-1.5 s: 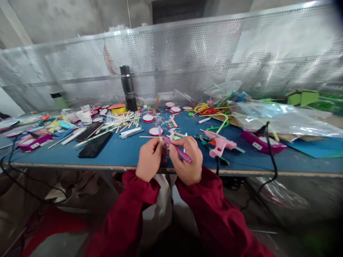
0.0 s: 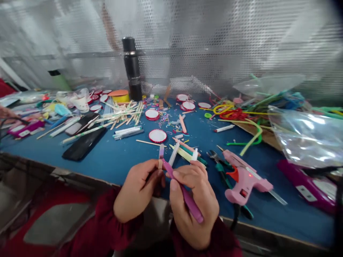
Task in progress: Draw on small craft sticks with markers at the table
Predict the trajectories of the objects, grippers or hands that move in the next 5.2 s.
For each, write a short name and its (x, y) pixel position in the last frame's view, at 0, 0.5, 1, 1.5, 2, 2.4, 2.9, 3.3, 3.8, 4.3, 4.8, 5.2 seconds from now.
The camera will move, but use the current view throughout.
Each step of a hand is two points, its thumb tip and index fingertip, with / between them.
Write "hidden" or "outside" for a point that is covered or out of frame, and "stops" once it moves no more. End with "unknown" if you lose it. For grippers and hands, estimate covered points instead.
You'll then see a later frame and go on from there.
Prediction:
purple marker: (183, 193) (185, 191) (185, 189) (183, 184) (184, 187) (187, 182) (187, 187) (188, 185) (188, 187) stops
left hand: (164, 168)/(165, 180) (167, 170)/(167, 178) (165, 172)/(168, 178) (167, 170)/(169, 174) (167, 170)/(167, 175) (166, 169)/(168, 171) (165, 170)/(168, 173) (165, 170)/(168, 173) (165, 171)/(168, 174) (166, 172)/(166, 176) (166, 172)/(168, 174) (165, 172)/(168, 173)
right hand: (174, 179)/(173, 182) (176, 177)/(174, 181) (175, 177)/(174, 180) (176, 173)/(173, 175) (177, 174)/(172, 179) (180, 170)/(176, 176) (182, 175)/(177, 182) (182, 174)/(176, 180) (183, 175)/(176, 181) (182, 175)/(176, 183) (183, 176)/(177, 182) (185, 177)/(178, 182)

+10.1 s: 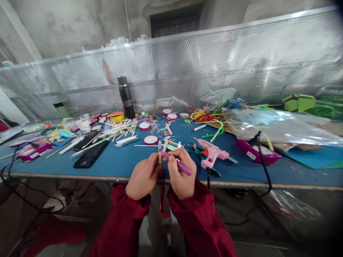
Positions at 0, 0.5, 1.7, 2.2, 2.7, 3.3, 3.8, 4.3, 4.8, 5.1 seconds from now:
left hand: (161, 164)/(164, 160) (162, 163)/(163, 163) (161, 162)/(160, 163) (162, 162)/(163, 156) (161, 160)/(162, 160) (159, 157)/(162, 159) (162, 162)/(165, 159) stops

